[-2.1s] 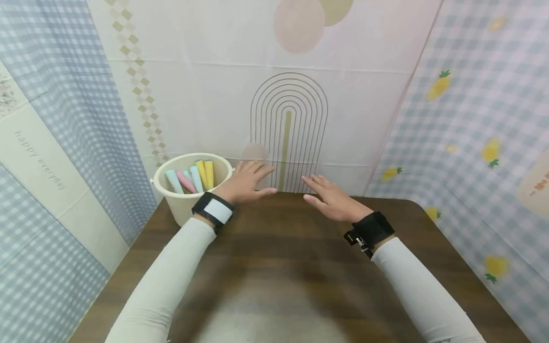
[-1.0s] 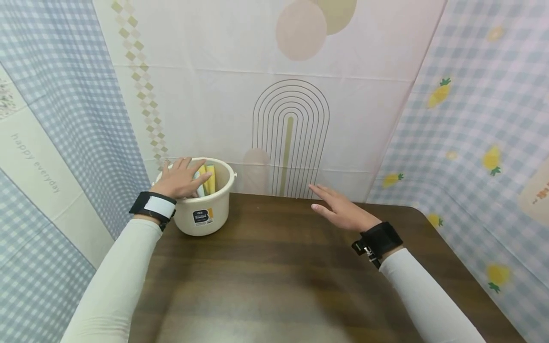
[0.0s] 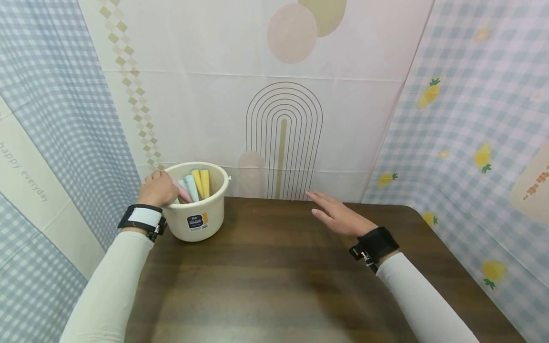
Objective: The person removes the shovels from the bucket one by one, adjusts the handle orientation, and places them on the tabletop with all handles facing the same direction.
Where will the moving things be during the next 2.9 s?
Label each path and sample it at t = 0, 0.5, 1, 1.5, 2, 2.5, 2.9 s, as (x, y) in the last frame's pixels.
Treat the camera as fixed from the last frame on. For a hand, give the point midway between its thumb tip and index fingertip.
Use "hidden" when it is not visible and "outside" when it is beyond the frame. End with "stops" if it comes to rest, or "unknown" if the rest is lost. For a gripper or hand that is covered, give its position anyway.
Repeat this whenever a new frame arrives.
cream plastic bucket: (193, 203) (193, 202) (194, 203) (200, 202) (207, 201) (220, 206) (228, 206)
light blue shovel: (192, 189) (192, 189) (193, 188) (200, 188) (207, 188) (219, 192) (228, 192)
pointed green trowel with yellow handle: (205, 184) (205, 184) (206, 183) (213, 183) (220, 184) (232, 187) (240, 188)
rounded green shovel with yellow handle: (198, 183) (198, 183) (199, 182) (206, 183) (213, 182) (225, 187) (234, 187)
left hand: (171, 180) (169, 179) (170, 180) (178, 179) (186, 179) (202, 183) (211, 184)

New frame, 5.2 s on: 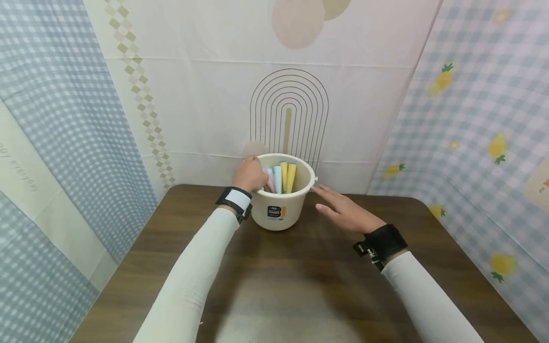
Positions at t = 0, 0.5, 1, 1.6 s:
light blue shovel: (278, 180) (286, 180) stops
pointed green trowel with yellow handle: (291, 178) (297, 179) stops
left hand: (263, 171) (271, 170) (273, 166) (275, 167)

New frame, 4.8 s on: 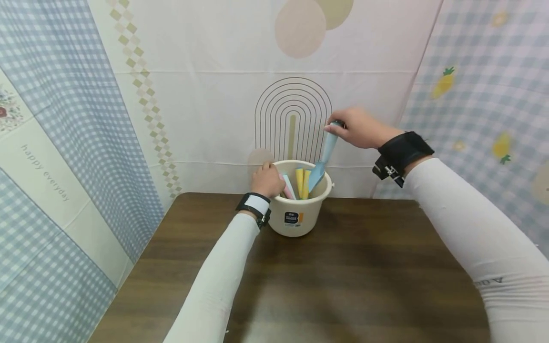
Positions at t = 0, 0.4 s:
light blue shovel: (323, 160) (344, 160)
right hand: (329, 129) (350, 130)

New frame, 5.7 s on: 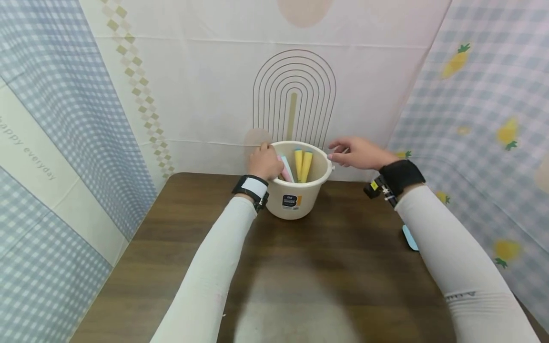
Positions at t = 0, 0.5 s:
right hand: (330, 154) (313, 150)

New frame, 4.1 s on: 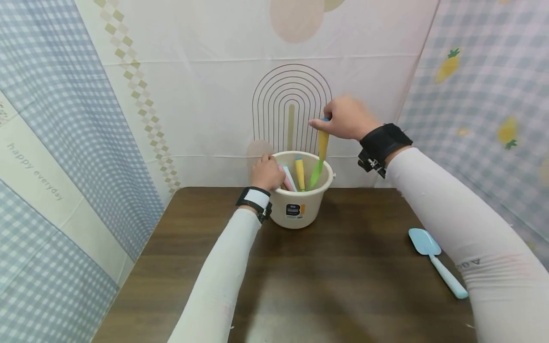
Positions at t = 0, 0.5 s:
pointed green trowel with yellow handle: (321, 157) (330, 151)
right hand: (325, 126) (338, 116)

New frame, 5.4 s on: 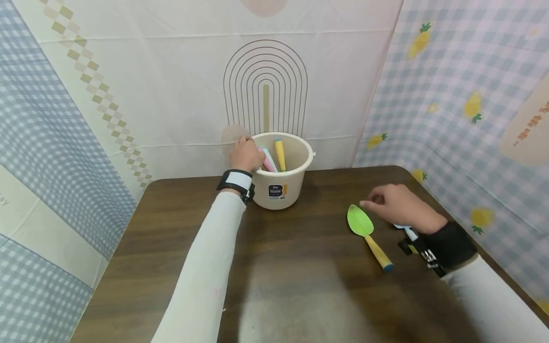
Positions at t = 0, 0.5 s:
right hand: (365, 205) (309, 148)

